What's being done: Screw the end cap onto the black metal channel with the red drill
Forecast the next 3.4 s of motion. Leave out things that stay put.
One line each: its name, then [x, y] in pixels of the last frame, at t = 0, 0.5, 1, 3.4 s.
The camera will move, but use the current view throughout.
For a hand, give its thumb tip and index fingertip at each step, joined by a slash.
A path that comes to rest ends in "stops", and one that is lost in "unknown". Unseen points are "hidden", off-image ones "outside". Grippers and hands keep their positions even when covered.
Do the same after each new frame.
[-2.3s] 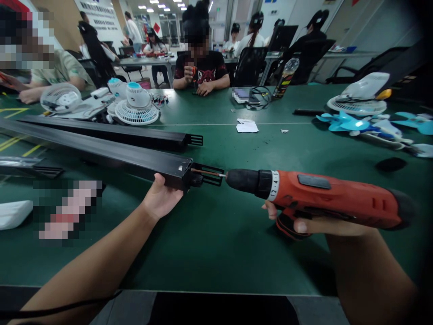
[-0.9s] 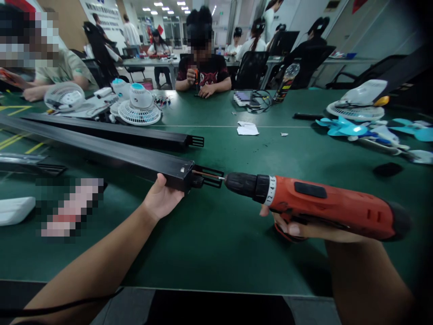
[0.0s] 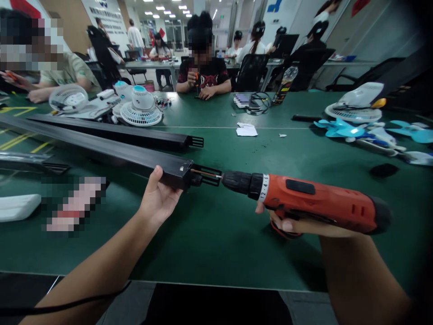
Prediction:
left hand: [156, 163]/[169, 156] [156, 162]/[172, 160] [157, 166]/[175, 158] [163, 167]/[178, 160]

